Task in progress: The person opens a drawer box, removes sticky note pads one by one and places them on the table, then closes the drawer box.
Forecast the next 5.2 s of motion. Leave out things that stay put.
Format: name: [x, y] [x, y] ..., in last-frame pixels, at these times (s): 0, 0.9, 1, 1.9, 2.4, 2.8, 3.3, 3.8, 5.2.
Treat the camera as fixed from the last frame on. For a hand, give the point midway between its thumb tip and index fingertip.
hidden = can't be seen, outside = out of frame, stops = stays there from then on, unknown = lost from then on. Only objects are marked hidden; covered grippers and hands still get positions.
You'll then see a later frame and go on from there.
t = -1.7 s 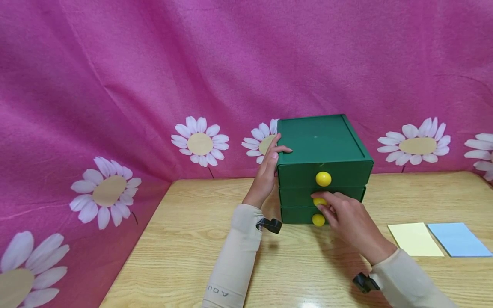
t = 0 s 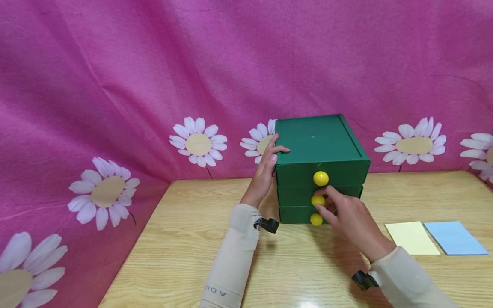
right hand: [316, 202] [321, 203] [322, 205] [316, 217] [313, 219] [312, 218] [312, 218] [313, 220] [314, 228]

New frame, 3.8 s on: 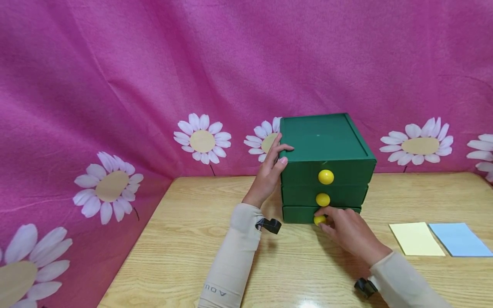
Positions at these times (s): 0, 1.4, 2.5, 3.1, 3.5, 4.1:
green drawer with yellow knob: [317, 215] [318, 218] [321, 222] [321, 222] stops
right hand: [317, 219] [318, 227] [320, 235] [320, 239] [319, 240] [320, 245]

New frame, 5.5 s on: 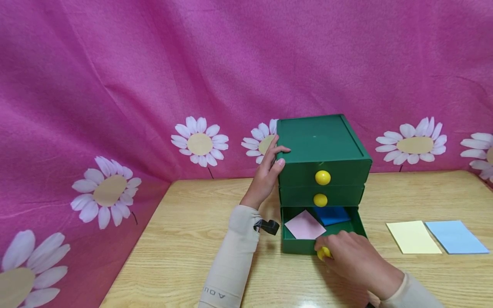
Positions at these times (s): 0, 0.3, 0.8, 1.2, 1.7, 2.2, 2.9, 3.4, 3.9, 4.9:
green drawer with yellow knob: [321, 231] [322, 232] [322, 233] [322, 234] [322, 235] [323, 235] [325, 241] stops
right hand: [320, 255] [321, 256] [321, 258] [320, 259] [321, 260] [322, 263] [325, 275] [326, 276] [326, 279] [326, 269]

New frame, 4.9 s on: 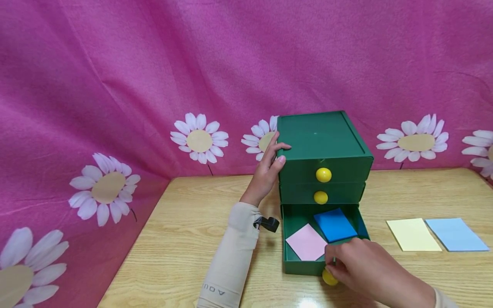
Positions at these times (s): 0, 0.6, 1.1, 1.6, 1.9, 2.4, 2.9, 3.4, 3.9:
dark blue sticky note pad: [335, 225] [335, 225] [335, 225] [330, 225] [327, 225] stops
right hand: [326, 266] [329, 250] [330, 236] [328, 229] stops

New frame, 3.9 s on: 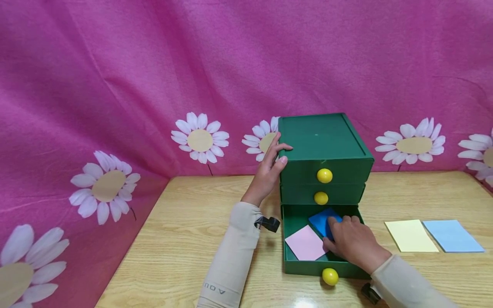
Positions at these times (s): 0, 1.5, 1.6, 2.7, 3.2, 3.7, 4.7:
dark blue sticky note pad: [327, 224] [331, 224] [333, 224] [372, 231] [392, 232] [410, 236] [428, 244]
right hand: [327, 230] [332, 226] [334, 227] [371, 237] [390, 236] [409, 242] [426, 250]

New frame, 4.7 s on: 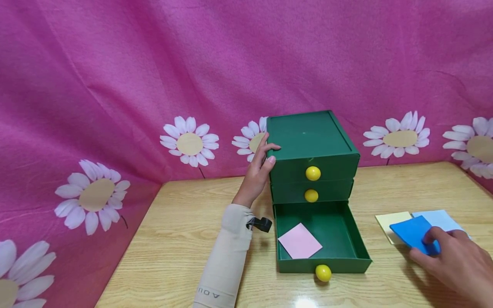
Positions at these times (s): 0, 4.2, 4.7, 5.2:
dark blue sticky note pad: [417, 235] [461, 260] stops
right hand: [415, 241] [421, 238] [393, 229] [360, 225]

